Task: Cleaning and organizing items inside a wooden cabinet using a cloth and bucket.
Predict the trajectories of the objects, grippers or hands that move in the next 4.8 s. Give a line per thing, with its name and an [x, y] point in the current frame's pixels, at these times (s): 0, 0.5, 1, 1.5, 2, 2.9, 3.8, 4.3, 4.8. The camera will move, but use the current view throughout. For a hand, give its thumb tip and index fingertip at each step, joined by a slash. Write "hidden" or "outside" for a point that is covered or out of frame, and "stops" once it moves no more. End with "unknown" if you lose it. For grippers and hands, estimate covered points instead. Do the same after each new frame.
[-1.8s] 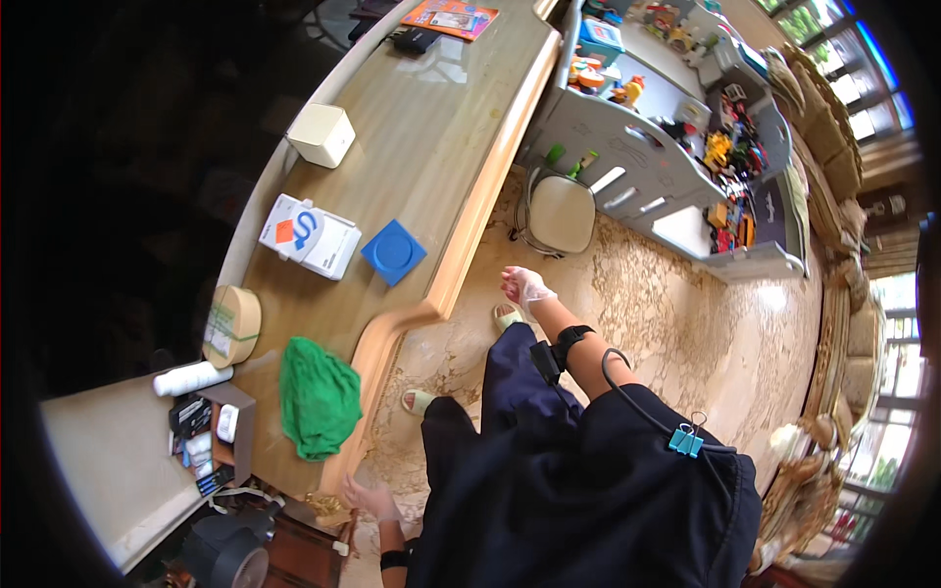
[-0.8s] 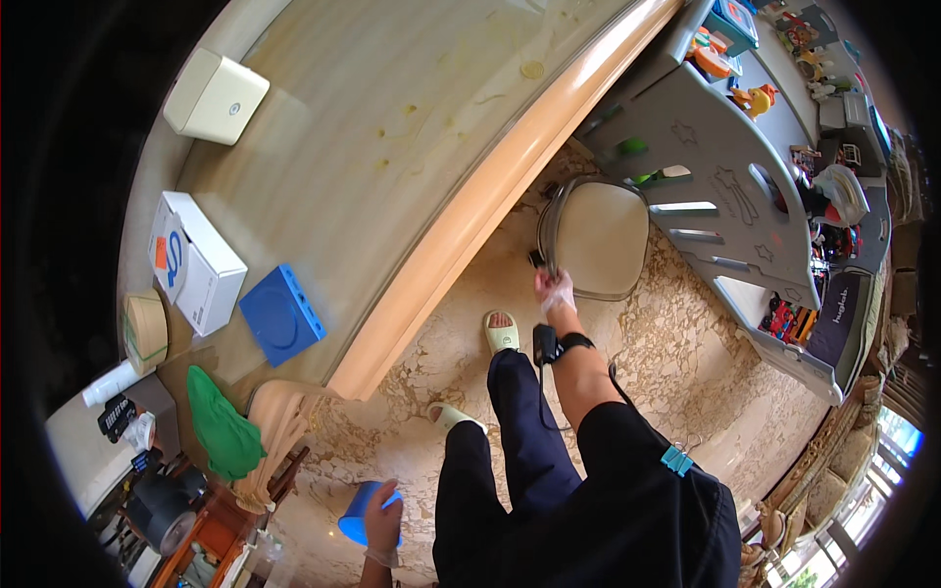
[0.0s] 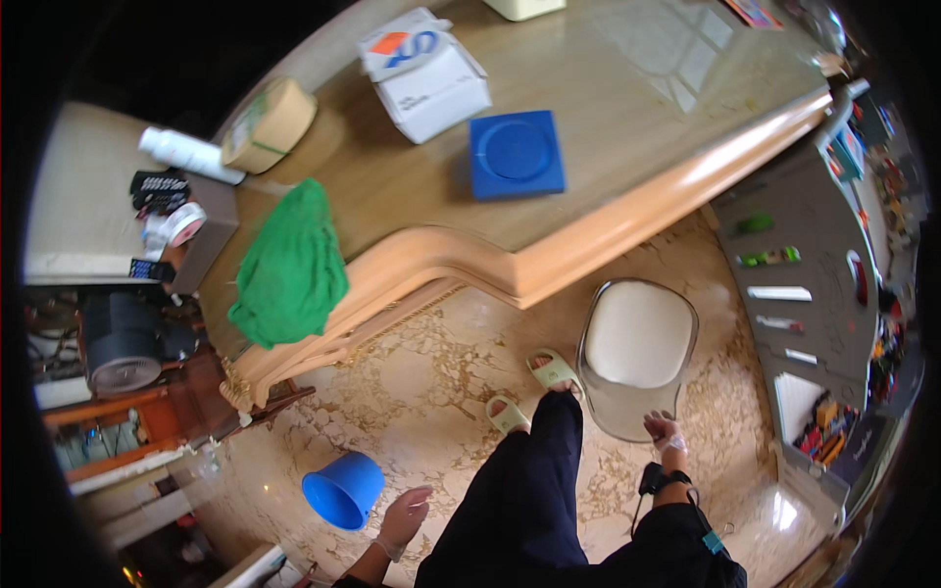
small white wheeled stool: [638, 338] [598, 328] [590, 320] stops
blue square box: [516, 153] [516, 153] [521, 152] [351, 348] [226, 338] [220, 219] [245, 201] [233, 144] [231, 140]
green cloth: [290, 270] [290, 270] [290, 270] [290, 270] [293, 256] [324, 200] [370, 174] [360, 178] [349, 173]
left hand: [427, 506]/[429, 492] [456, 505]/[455, 488] [459, 473]/[455, 447] [348, 371]/[358, 335] [242, 353]/[239, 343] [249, 231]/[245, 223] [259, 220]/[265, 219] [270, 157]/[238, 171] [274, 177]/[255, 193]
right hand: [654, 419]/[663, 409] [663, 387]/[677, 378] [541, 194]/[532, 103] [406, 388]/[345, 296] [326, 290]/[305, 254] [357, 226]/[371, 189] [434, 192]/[437, 155] [429, 195]/[432, 157] [421, 193]/[421, 154]

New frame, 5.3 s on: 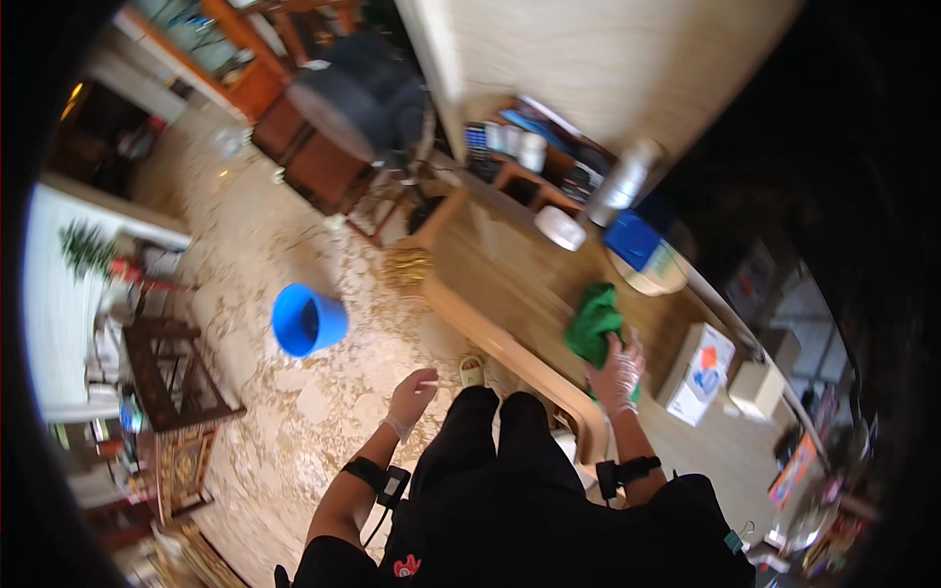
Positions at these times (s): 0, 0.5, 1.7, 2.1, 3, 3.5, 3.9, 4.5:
blue tissue pack: hidden [129, 425] [129, 425] [129, 426] [125, 347] [130, 335] [127, 354] [138, 433]
white tissue sheet: hidden hidden hidden hidden [128, 313] [143, 313] [135, 340] [156, 322]
left hand: [433, 389]/[433, 372] [345, 456]/[334, 444] [205, 453]/[204, 452] [151, 426]/[153, 426] [126, 352]/[132, 345] [131, 339]/[138, 334] [130, 355]/[135, 351] [139, 430]/[144, 433]
right hand: [594, 361]/[612, 336] [412, 328]/[407, 316] [150, 411]/[150, 406] [132, 423]/[131, 418] [123, 284]/[124, 286] [142, 304]/[140, 304] [129, 330]/[133, 332] [150, 308]/[154, 305]

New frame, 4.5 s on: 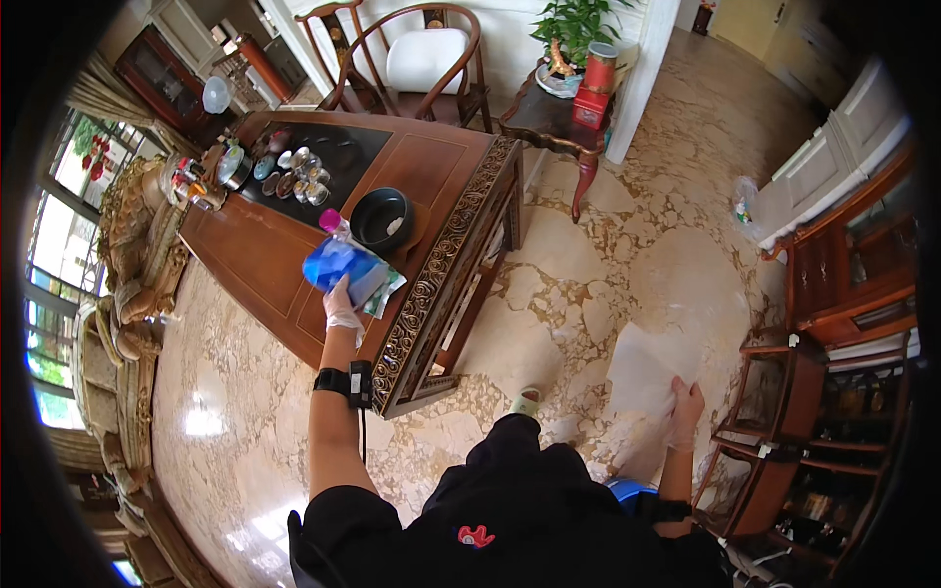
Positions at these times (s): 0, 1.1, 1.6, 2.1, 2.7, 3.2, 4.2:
white tissue sheet: [647, 379] outside outside outside outside outside outside
left hand: [347, 273]/[348, 276] outside outside outside outside outside outside
right hand: [678, 379]/[678, 377] outside unknown

